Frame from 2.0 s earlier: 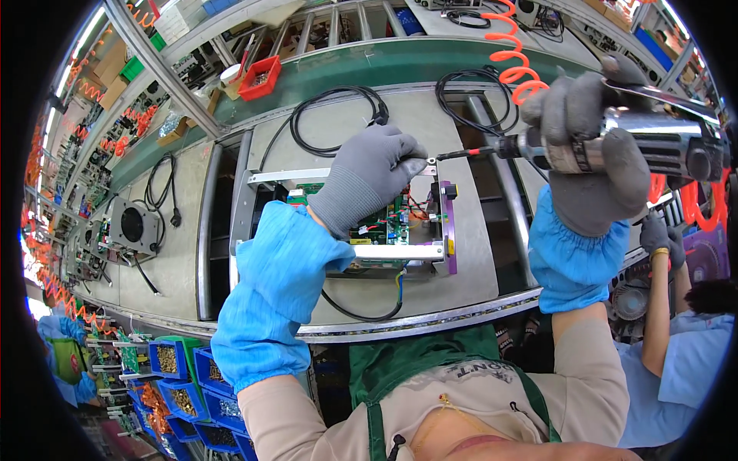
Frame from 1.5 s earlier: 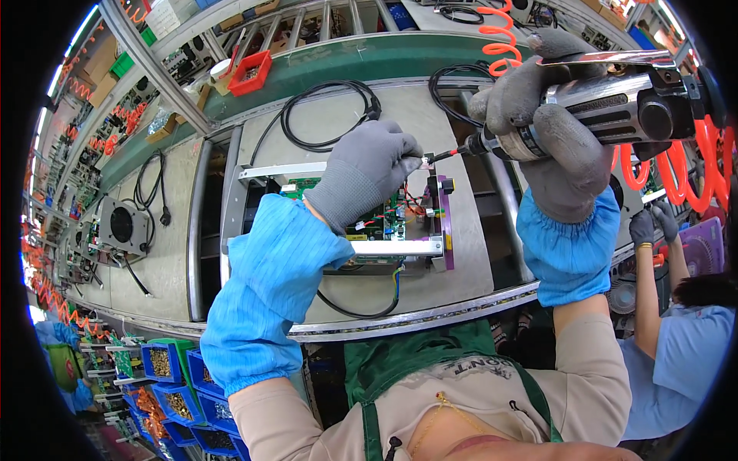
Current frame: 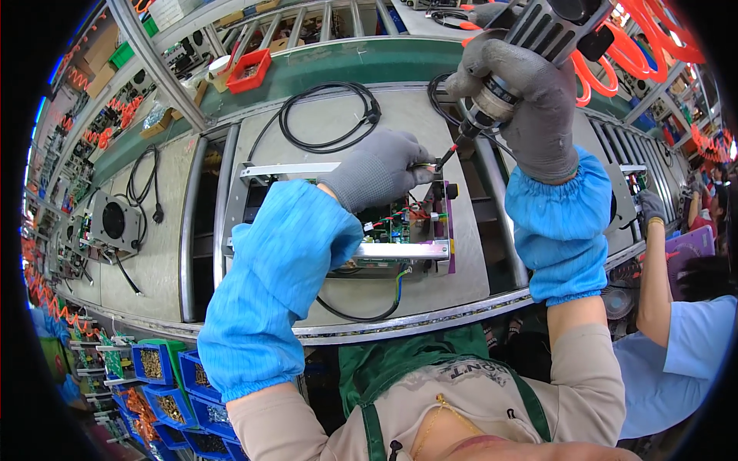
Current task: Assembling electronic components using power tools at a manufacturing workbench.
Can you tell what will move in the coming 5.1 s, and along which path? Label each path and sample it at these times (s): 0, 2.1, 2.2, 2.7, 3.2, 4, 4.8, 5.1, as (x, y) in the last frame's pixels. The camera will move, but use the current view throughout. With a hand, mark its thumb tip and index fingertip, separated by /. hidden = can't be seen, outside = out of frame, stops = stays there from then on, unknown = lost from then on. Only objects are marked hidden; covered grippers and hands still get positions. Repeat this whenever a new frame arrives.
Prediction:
pneumatic screwdriver: (513, 75) (591, 199) (612, 203) (603, 308) (605, 296) (614, 289) (614, 259) (577, 212)
electronic chassis with silver crossbars: (352, 219) (341, 234) (341, 234) (341, 234) (341, 234) (344, 226) stops
left hand: (428, 179)/(422, 165) (279, 372)/(277, 368) (274, 373)/(271, 370) (389, 304)/(401, 286) (412, 303)/(427, 285) (402, 281)/(400, 265) (416, 273)/(414, 271) (419, 256)/(415, 259)
right hand: (488, 50)/(479, 47) (678, 184)/(623, 116) (716, 204)/(700, 144) (654, 329)/(670, 215) (652, 298)/(656, 187) (636, 294)/(644, 209) (613, 265)/(607, 188) (526, 261)/(508, 189)

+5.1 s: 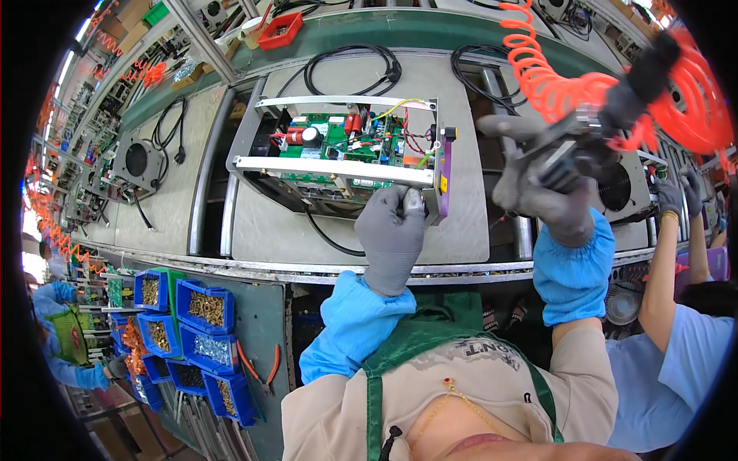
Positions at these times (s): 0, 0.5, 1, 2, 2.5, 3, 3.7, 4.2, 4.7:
pneumatic screwdriver: (571, 150) (471, 152) (486, 148) (601, 144) (567, 125) (554, 126) (544, 102) (541, 99) (523, 77)
left hand: (413, 192)/(411, 197) (416, 195)/(412, 197) (421, 164)/(421, 135) (423, 167)/(442, 154) (429, 172)/(445, 159) (426, 185)/(458, 118) (425, 193)/(439, 105) (426, 191)/(442, 105) (429, 188)/(445, 105)
right hand: (514, 196)/(499, 122) (454, 209)/(439, 170) (462, 199)/(452, 155) (622, 160)/(607, 12) (531, 99)/(513, 6) (477, 131)/(501, 10) (534, 102)/outside (519, 85)/(508, 14) (488, 50)/outside

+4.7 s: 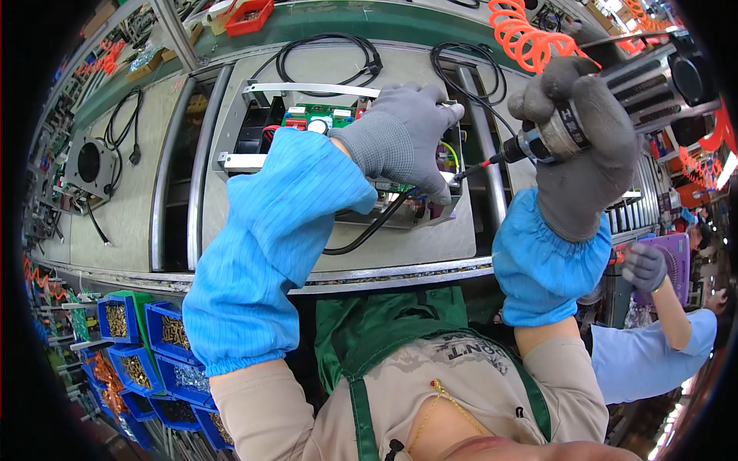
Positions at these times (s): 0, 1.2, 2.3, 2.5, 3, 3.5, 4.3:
pneumatic screwdriver: (594, 118) (601, 129) (597, 118) (587, 111) (603, 131) (598, 130) (597, 129)
electronic chassis with silver crossbars: (340, 144) (345, 148) (349, 143) (348, 142) (357, 143) (364, 142) (366, 139)
left hand: (438, 192)/(453, 107) (444, 176)/(444, 131) (424, 191)/(448, 130) (424, 192)/(444, 131) (455, 159)/(450, 127) (448, 163)/(453, 137) (459, 163)/(463, 154)
right hand: (582, 93)/(561, 31) (596, 108)/(571, 69) (593, 91)/(571, 56) (579, 85)/(565, 49) (625, 115)/(606, 60) (612, 119)/(585, 76) (610, 112)/(586, 78)

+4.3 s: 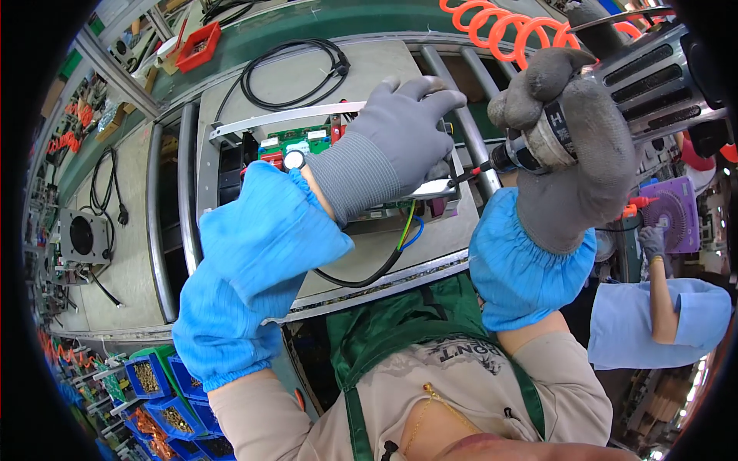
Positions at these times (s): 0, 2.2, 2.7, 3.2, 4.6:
pneumatic screwdriver: (582, 115) hidden (612, 197) (582, 235) (344, 222)
electronic chassis with silver crossbars: (329, 164) (597, 152) stops
gray pallet board: (332, 171) (332, 171) (332, 171) (370, 164) (543, 126)
left hand: (434, 163)/(437, 150) (260, 372)/(245, 371) (254, 365)/(250, 363) (364, 236)/(362, 226) (148, 247)/(133, 255)

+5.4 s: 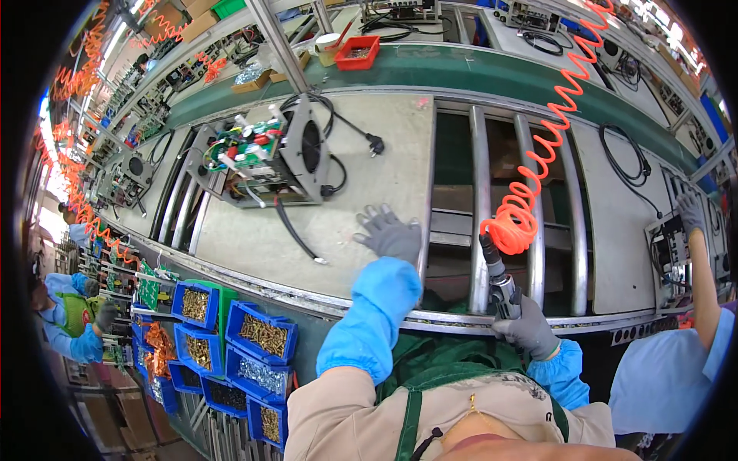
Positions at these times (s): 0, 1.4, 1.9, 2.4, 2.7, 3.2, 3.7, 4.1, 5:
pneumatic screwdriver: (504, 294) hidden hidden hidden hidden hidden (533, 273) stops
electronic chassis with fan and white posts: (263, 156) (441, 156) (458, 187) (465, 198) (457, 210) (457, 210) (457, 210) (457, 210) (421, 212)
gray pallet board: (323, 196) (446, 204) stops
left hand: (410, 219)/(378, 206) (369, 196)/(357, 193) (378, 233)/(365, 224) (396, 246)/(380, 235) (407, 258)/(401, 247) (424, 237)/(422, 222) (388, 245)/(387, 230) (405, 247)/(406, 235) (407, 244)/(411, 230)
right hand: (495, 329)/(495, 305) (499, 197)/(509, 193) (516, 220)/(526, 206) (517, 244)/(526, 233) (483, 269)/(483, 253) (448, 146)/(444, 127) (430, 150)/(413, 132) (404, 179)/(397, 177) (395, 186)/(397, 181)

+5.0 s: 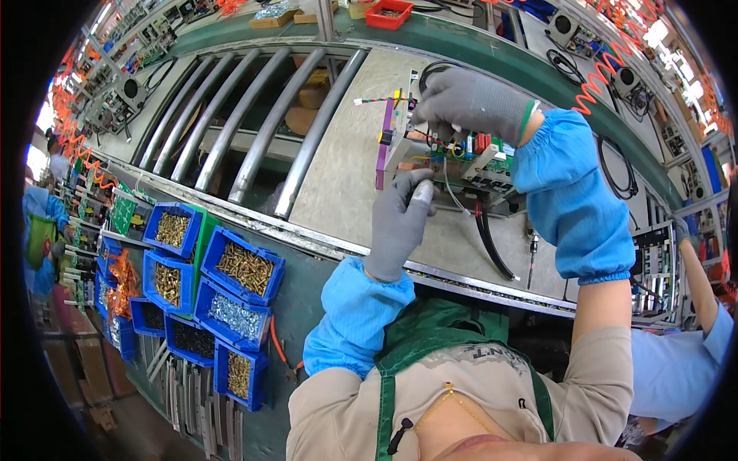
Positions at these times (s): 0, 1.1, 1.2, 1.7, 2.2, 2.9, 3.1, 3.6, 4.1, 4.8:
electronic chassis with fan and white posts: (459, 150) (458, 149) (455, 151) (454, 150) (470, 146) (478, 148) stops
black cable with white connector: (490, 247) (490, 247) (490, 247) (490, 247) (490, 247) (507, 206) (507, 208) (487, 187) (479, 170) (476, 182)
left hand: (428, 184)/(431, 174) (432, 170)/(438, 165) (430, 170)/(434, 159) (435, 173)/(440, 158) (434, 176)/(439, 159) (493, 223)/(498, 207) (501, 220)/(506, 203) (496, 206)/(490, 188) (471, 172)/(470, 149) (458, 159)/(468, 161)
right hand: (431, 126)/(430, 123) (442, 135)/(445, 129) (441, 139)/(444, 134) (446, 139)/(449, 135) (450, 177)/(441, 163) (534, 222)/(540, 193) (518, 213)/(517, 192) (500, 180)/(491, 157) (485, 167)/(479, 153) (477, 172)/(476, 157)

